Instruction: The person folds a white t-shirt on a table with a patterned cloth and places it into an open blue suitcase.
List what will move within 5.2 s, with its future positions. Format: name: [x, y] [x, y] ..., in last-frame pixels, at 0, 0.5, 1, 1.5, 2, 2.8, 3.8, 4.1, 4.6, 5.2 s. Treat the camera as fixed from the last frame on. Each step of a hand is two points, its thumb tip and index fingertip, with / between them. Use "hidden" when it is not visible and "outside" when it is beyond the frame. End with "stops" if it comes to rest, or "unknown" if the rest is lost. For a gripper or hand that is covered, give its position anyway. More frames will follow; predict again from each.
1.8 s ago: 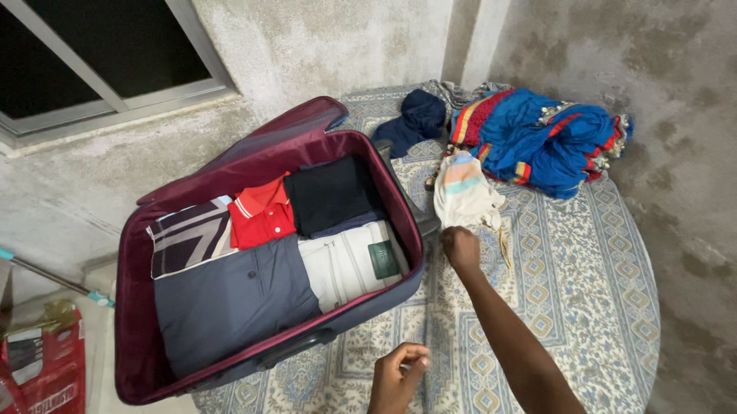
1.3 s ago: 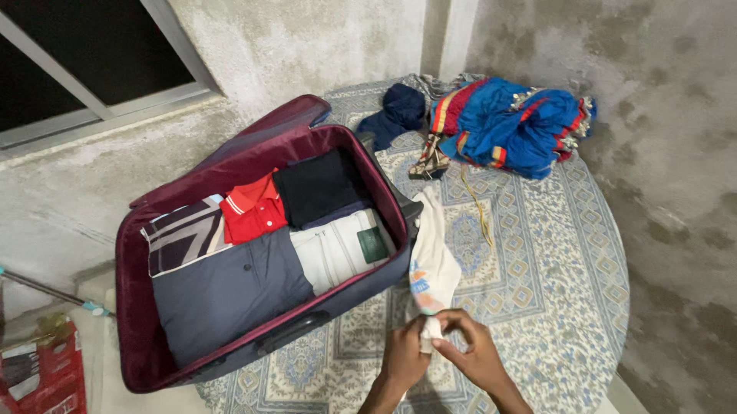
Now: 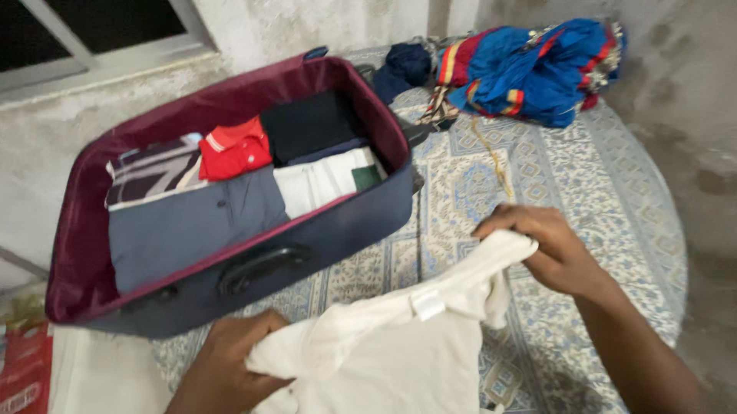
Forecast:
white t-shirt with colourful print: [391, 351] [382, 316] [394, 266] [417, 255] [387, 268] [376, 241] [377, 354] [388, 353] outside [398, 314]
left hand: [299, 370]/[286, 347] [285, 255]/[286, 249] [290, 233]/[291, 216] [376, 280]/[348, 221] [400, 261]/[392, 237] [242, 280]/[259, 278] outside outside outside [286, 291]/[264, 279]
right hand: [501, 240]/[481, 235] [465, 279]/[448, 220] [494, 230]/[483, 197] [495, 203]/[488, 171] [411, 318]/[419, 275] [532, 202]/[523, 196] [513, 334]/[505, 328] [504, 388]/[489, 363] [552, 351]/[546, 342] [456, 252]/[461, 231]

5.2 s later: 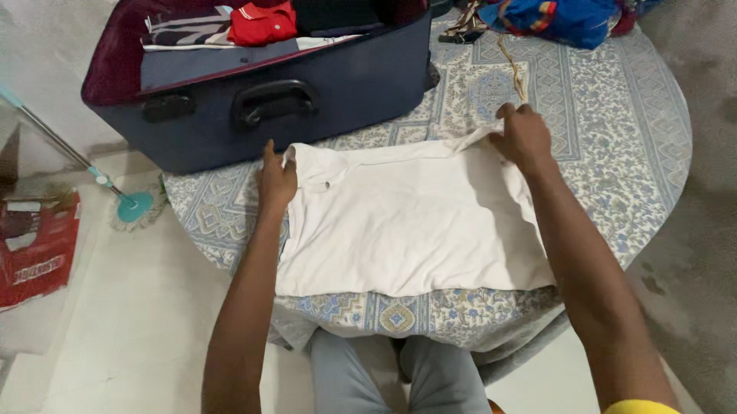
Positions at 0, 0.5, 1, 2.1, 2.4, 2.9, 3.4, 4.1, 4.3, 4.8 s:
white t-shirt with colourful print: [412, 219] [417, 220] [412, 219] [419, 228] [424, 228] [416, 224] [416, 226] [421, 219] [413, 221] [415, 213]
left hand: [290, 156]/[268, 137] [309, 311]/[273, 290] [268, 279]/[270, 273] [303, 337]/[279, 309] [301, 266]/[285, 247] [325, 201]/[308, 183] [338, 199]/[318, 179] [343, 156]/[330, 129] [341, 180]/[328, 155] [333, 237]/[309, 206]
right hand: [491, 139]/[501, 112] [520, 271]/[527, 231] [549, 271]/[571, 260] [583, 265]/[584, 256] [543, 214]/[547, 201] [500, 155]/[508, 144] [503, 133]/[521, 104] [465, 122]/[472, 103] [455, 139]/[461, 101] [463, 204]/[470, 171]

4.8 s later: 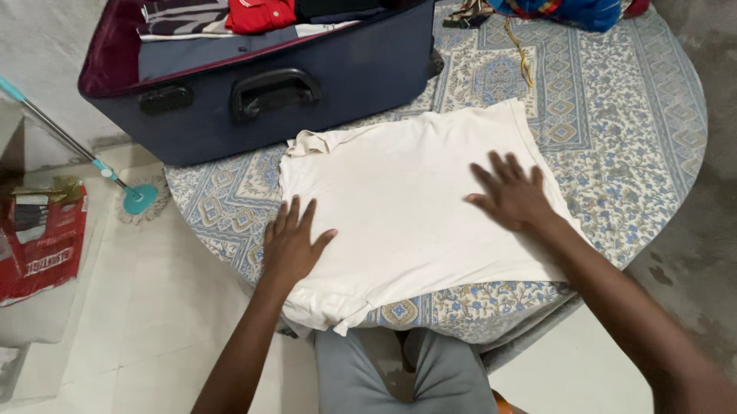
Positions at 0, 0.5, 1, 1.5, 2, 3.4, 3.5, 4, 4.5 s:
white t-shirt with colourful print: [417, 207] [424, 214] [424, 218] [420, 224] [424, 227] stops
left hand: [334, 231]/[310, 200] [308, 302]/[288, 305] [322, 329]/[282, 298] [295, 343]/[289, 314] [292, 207]/[273, 195] [372, 174]/[365, 157] [386, 180]/[371, 158] [352, 187]/[328, 161] [306, 229]/[278, 215]
right hand: [465, 198]/[473, 164] [552, 242]/[583, 259] [580, 249]/[587, 238] [599, 262]/[608, 247] [545, 163]/[551, 150] [426, 162]/[433, 133] [399, 180]/[408, 152] [486, 158]/[508, 132] [471, 165]/[488, 133]

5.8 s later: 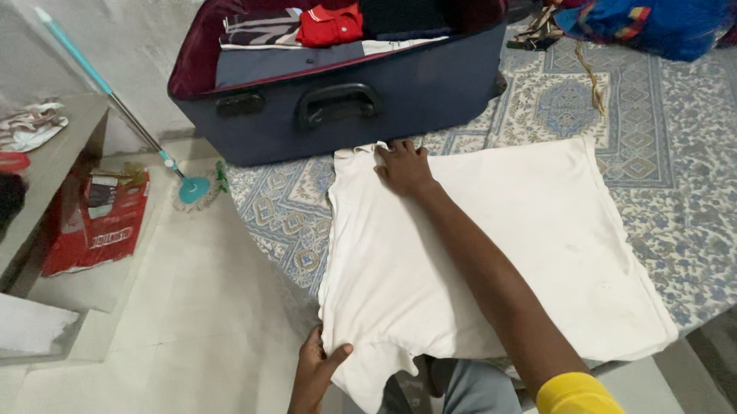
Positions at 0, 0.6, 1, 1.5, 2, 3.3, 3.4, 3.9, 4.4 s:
white t-shirt with colourful print: [478, 253] [470, 249] [479, 245] [481, 231] [476, 230] [471, 234] [477, 235] [461, 233] [467, 238]
left hand: [348, 345]/[341, 329] [353, 385]/[354, 365] [320, 312]/[328, 294] [352, 246]/[351, 236] [330, 300]/[313, 299] [303, 292]/[294, 274] [326, 283]/[319, 266] [349, 177]/[330, 160] [358, 160]/[334, 154]
right hand: [377, 169]/[379, 147] [448, 191]/[459, 158] [463, 330]/[450, 274] [563, 314]/[558, 287] [653, 353]/[650, 323] [630, 283]/[648, 261] [612, 264]/[630, 233] [554, 157]/[555, 141] [568, 154]/[575, 143]

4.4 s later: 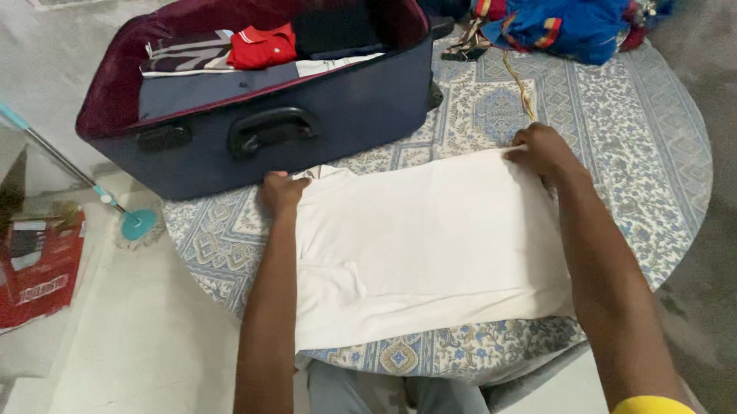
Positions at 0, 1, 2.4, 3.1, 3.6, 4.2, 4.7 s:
left hand: [309, 181]/[284, 176] [281, 217]/[277, 215] [330, 230]/[314, 217] [319, 221]/[305, 209] [369, 207]/[353, 184] [312, 224]/[295, 198] [332, 272]/[334, 247]
right hand: [508, 157]/[514, 146] [546, 196]/[545, 189] [483, 194]/[482, 175] [513, 190]/[512, 185] [422, 187]/[420, 171] [467, 180]/[483, 153] [434, 236]/[436, 232]

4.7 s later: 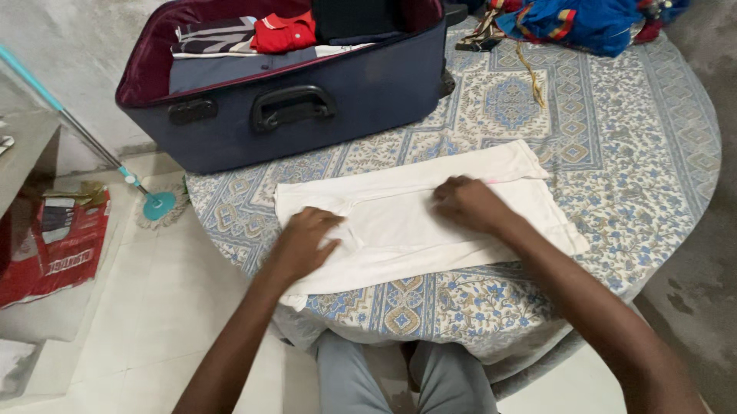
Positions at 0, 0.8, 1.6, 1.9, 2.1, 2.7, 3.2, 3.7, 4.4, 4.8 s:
left hand: [337, 243]/[340, 220] [305, 263]/[299, 245] [291, 236]/[269, 228] [300, 296]/[280, 310] [284, 288]/[279, 287] [275, 295]/[264, 295] [356, 264]/[334, 222] [317, 239]/[296, 211] [300, 223]/[289, 207] [331, 254]/[314, 220]
right hand: [435, 213]/[438, 211] [387, 247]/[395, 237] [544, 232]/[555, 222] [551, 224]/[560, 224] [554, 222]/[563, 223] [549, 215]/[554, 212] [503, 218]/[502, 183] [462, 232]/[459, 200] [339, 222]/[341, 208] [329, 252]/[324, 210]

